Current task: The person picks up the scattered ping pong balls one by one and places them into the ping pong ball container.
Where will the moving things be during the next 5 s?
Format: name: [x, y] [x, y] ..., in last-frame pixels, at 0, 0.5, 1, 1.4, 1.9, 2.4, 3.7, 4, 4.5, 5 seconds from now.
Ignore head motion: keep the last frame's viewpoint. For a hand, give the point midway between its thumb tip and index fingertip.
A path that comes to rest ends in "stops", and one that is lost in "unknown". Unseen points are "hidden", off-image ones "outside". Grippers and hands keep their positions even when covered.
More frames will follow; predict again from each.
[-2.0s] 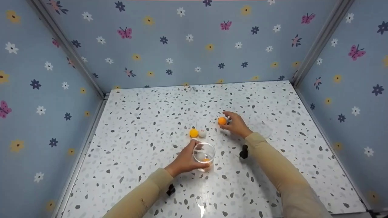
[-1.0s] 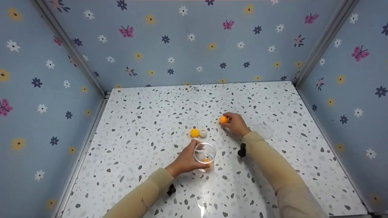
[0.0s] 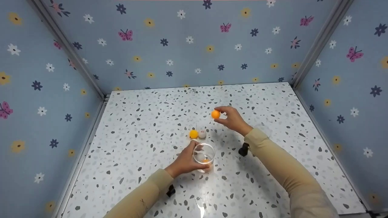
orange ping pong ball: [216, 114] [215, 115] [212, 121] [210, 126] [208, 135] [207, 143] [207, 153] [202, 155] [207, 156] [207, 156]
right hand: [210, 112] [208, 114] [206, 119] [203, 124] [202, 134] [201, 142] [201, 151] [202, 151] [201, 147] [202, 138]

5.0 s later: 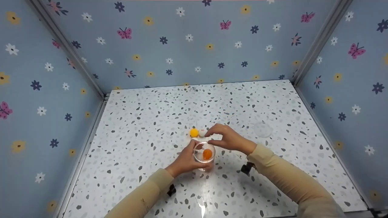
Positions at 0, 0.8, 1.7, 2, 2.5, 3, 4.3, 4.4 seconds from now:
right hand: [202, 137] [205, 126] [206, 126] [205, 126] [203, 125] [200, 125] [196, 129] [196, 130]

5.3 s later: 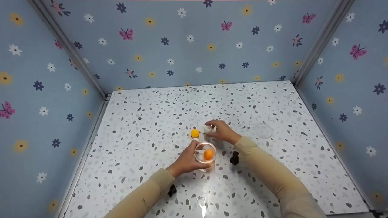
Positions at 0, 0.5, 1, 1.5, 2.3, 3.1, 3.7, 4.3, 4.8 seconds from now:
white ping pong ball: [208, 129] [211, 128] [212, 129] [212, 131] [208, 136] [208, 146] [206, 151] [202, 157] [202, 157]
left hand: [202, 153] [203, 153] [202, 153] [203, 153] [202, 152] [202, 153] [203, 153] [203, 152] [197, 147]
right hand: [201, 127] [205, 126] [205, 127] [205, 129] [201, 134] [203, 145] [201, 149] [202, 144] [205, 143]

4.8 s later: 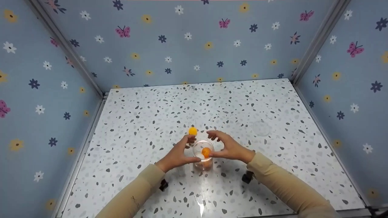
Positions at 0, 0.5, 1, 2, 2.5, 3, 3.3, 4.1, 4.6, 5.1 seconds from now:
orange ping pong ball: [206, 152] [206, 152] [206, 152] [216, 148] stops
white ping pong ball: [200, 155] [200, 155] [200, 155] [209, 151] stops
clear plastic ball container: [203, 154] [203, 154] [203, 154] [213, 150] stops
left hand: [195, 145] [185, 134] [182, 130] [185, 134] [187, 136] [188, 137] [189, 137] [190, 140] [187, 137] [186, 134]
right hand: [203, 141] [201, 147] [198, 149] [207, 145] stops

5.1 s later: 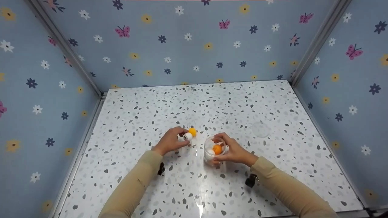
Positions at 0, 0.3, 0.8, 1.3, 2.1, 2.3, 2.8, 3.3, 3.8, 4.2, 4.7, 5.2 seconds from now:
white ping pong ball: [188, 136] [189, 134] [192, 133] [195, 130] [204, 133] [206, 135] [211, 141] [213, 145] [214, 147] [214, 147] [215, 147] [218, 151]
left hand: [185, 135] [186, 133] [190, 131] [193, 130] [201, 132] [203, 134] [207, 141] [209, 143] stops

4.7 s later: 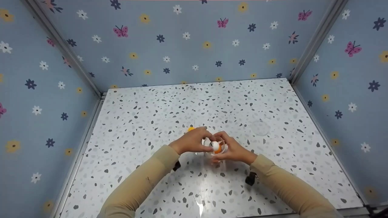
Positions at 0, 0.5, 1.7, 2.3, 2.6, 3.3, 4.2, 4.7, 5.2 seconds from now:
left hand: [210, 143] [210, 142] [203, 132] [199, 129] [198, 128] [194, 126] [192, 128] stops

